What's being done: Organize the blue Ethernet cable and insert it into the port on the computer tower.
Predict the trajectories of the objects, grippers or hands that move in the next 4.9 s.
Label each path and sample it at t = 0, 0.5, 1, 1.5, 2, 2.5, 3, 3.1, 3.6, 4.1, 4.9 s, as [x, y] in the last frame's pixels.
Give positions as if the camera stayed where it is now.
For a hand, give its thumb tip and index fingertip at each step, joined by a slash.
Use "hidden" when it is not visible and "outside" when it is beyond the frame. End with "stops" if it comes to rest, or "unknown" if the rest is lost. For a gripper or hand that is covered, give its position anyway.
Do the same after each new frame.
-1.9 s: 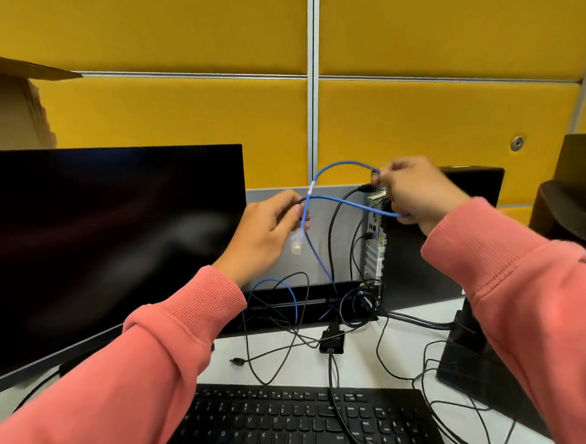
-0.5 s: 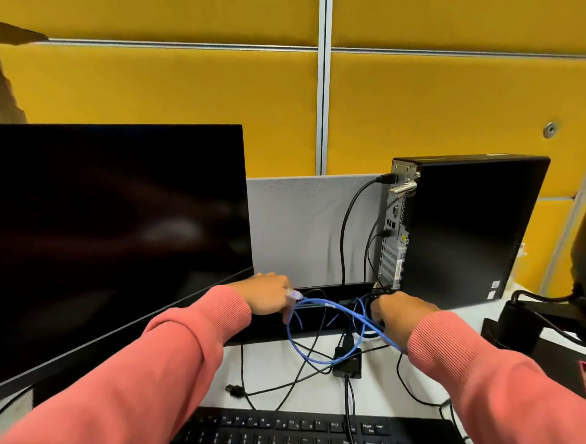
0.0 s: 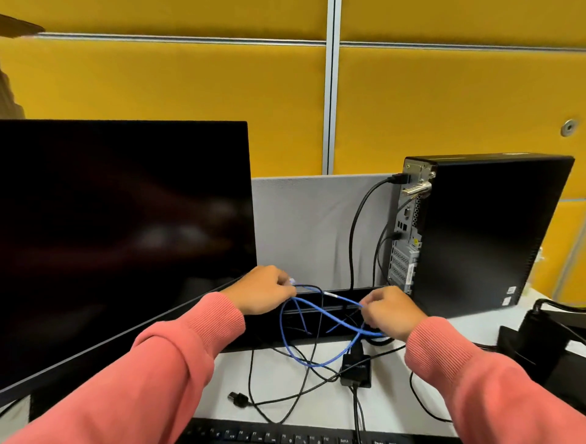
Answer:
blue Ethernet cable: [320, 310] [295, 291] [284, 305] [285, 274] [274, 274] [278, 255] [279, 218] [277, 207] [268, 219] [300, 163] [293, 146]
left hand: [292, 288]/[284, 302] [282, 264]/[264, 284] [273, 275]/[272, 271] [287, 294]/[299, 308] [235, 202]/[241, 215] [249, 214]/[277, 210] [289, 274]/[298, 295] [282, 256]/[289, 281] [267, 150]/[279, 185] [282, 151]/[300, 166] [265, 190]/[268, 224]
right hand: [367, 316]/[359, 317] [329, 262]/[322, 261] [288, 284]/[300, 298] [285, 244]/[279, 249] [355, 335]/[348, 319] [283, 299]/[291, 312] [278, 160]/[271, 192] [290, 117]/[280, 143] [286, 290]/[283, 280] [306, 225]/[307, 254] [356, 58]/[311, 107]

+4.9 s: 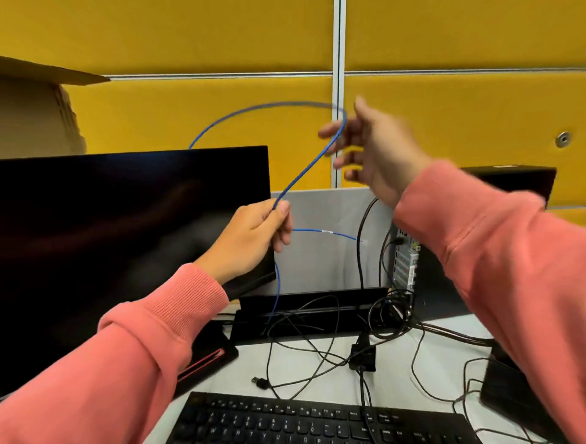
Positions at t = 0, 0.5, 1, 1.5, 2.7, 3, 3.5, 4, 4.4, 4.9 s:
blue Ethernet cable: [307, 168] [311, 153] [319, 250] [343, 286] [337, 243] [335, 244] [336, 277] [325, 265] [345, 251] [317, 245]
left hand: [285, 202]/[287, 229] [318, 156]/[329, 189] [287, 219]/[293, 213] [323, 265]/[323, 253] [323, 243]/[317, 246] [324, 246]/[319, 247] [317, 272]/[309, 276] [324, 242]/[313, 251] [353, 250]/[350, 249] [376, 236]/[375, 244]
right hand: [354, 102]/[321, 138] [305, 260]/[303, 262] [376, 257]/[385, 274] [351, 224]/[350, 240] [384, 203]/[375, 213] [369, 208]/[363, 220] [358, 250]/[357, 263] [362, 244]/[363, 254] [382, 248]/[384, 248] [441, 184]/[437, 172]

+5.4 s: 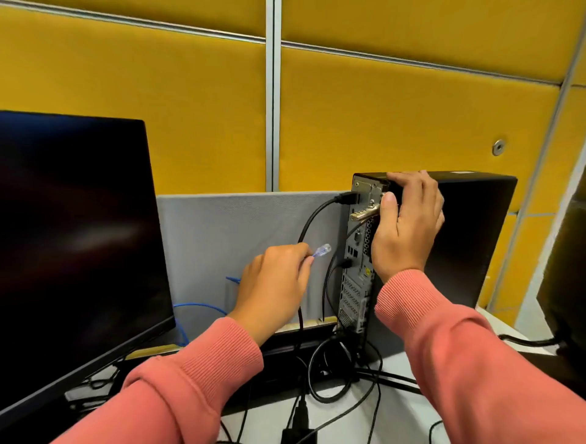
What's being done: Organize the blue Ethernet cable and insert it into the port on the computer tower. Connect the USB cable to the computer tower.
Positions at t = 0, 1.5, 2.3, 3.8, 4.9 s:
blue Ethernet cable: [232, 279] [243, 274] [245, 277] [250, 306] [250, 306]
black display adapter cable: [299, 435] hidden hidden [296, 434] [324, 405]
thin black USB cable: [243, 421] [243, 421] [243, 421] [243, 421] [161, 410]
left hand: [310, 253]/[309, 262] [349, 249]/[339, 259] [348, 255]/[352, 229] outside/[298, 422] [155, 420]/[163, 365]
right hand: [391, 195]/[389, 179] [389, 191]/[384, 175] [387, 191]/[383, 178] outside outside

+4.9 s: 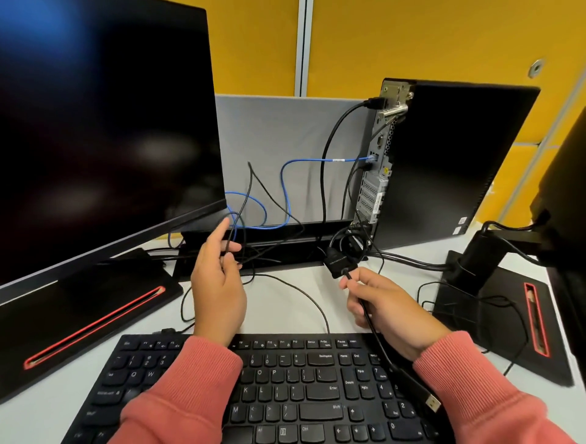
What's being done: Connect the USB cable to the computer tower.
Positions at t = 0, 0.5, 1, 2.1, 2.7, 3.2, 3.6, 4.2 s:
black display adapter cable: [341, 265] [329, 283] [303, 295] [319, 276] [321, 240] [347, 133] [349, 115] [323, 168]
thin black USB cable: [240, 229] [223, 264] [223, 264] [223, 264] [223, 264] [223, 264] [223, 264] hidden
left hand: [225, 255]/[228, 219] [309, 306]/[329, 262] [278, 275]/[288, 270] [307, 299]/[315, 294] [304, 274]/[315, 264] [328, 154]/[343, 125] [331, 131]/[357, 113] [336, 100]/[347, 94]
right hand: [346, 283]/[340, 288] [316, 299]/[306, 288] [355, 335]/[328, 278] [304, 293]/[320, 307] [306, 250]/[310, 261] [331, 144]/[334, 136] [369, 117]/[367, 102] [353, 96]/[356, 83]

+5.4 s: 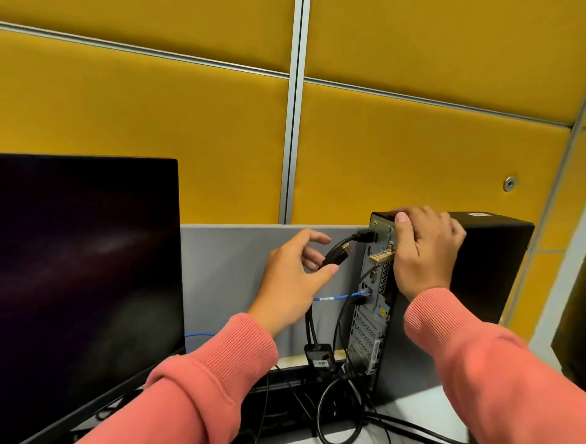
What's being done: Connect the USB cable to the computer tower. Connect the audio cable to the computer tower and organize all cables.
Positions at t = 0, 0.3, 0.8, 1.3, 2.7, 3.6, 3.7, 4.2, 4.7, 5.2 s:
black display adapter cable: [320, 358] [322, 357] [329, 356] [324, 345] stops
left hand: [336, 264]/[333, 243] [340, 260]/[337, 245] [355, 261]/[349, 255] [358, 253]/[354, 254] [350, 261]/[351, 238] [348, 268]/[345, 247] [340, 279]/[335, 246] [277, 407]/[286, 395] outside outside/[160, 426]
right hand: [405, 212]/[392, 218] [406, 213]/[393, 220] [406, 214]/[392, 219] [405, 213]/[391, 219] [403, 214]/[393, 223] [401, 221]/[391, 218] [401, 226]/[396, 213] [353, 381]/[337, 355] outside outside

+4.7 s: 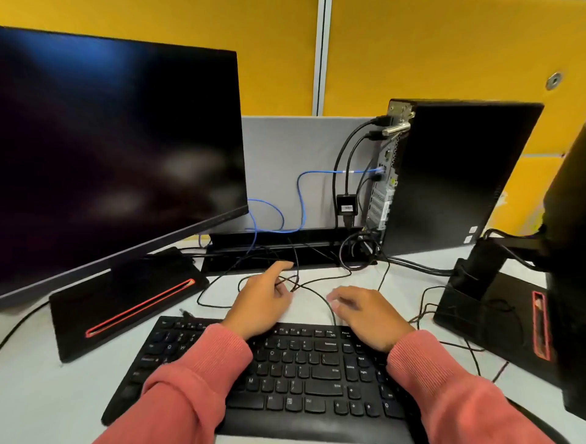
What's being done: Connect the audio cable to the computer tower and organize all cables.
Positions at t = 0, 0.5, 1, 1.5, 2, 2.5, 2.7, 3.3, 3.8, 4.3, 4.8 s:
thin black USB cable: [288, 277] [243, 258] [265, 245] [251, 274] [328, 181] [290, 221] [294, 222] [309, 172] [330, 190] [358, 195] [311, 98]
left hand: [290, 293]/[297, 266] [240, 250]/[241, 233] [290, 254]/[302, 277] [267, 224]/[281, 237] [299, 238]/[311, 269] [262, 169]/[270, 172] [249, 159]/[263, 168] [278, 200]/[280, 222] [251, 248]/[247, 265] [266, 207]/[278, 202] [301, 136]/[318, 137]
right hand: [333, 301]/[326, 301] [332, 314]/[327, 309] [315, 275]/[309, 290] [289, 270]/[272, 281] [307, 175]/[296, 191] [314, 258]/[315, 285] [346, 270]/[347, 285] [342, 113]/[319, 123] [366, 115]/[365, 110] [332, 119]/[317, 141] [305, 234]/[299, 247]

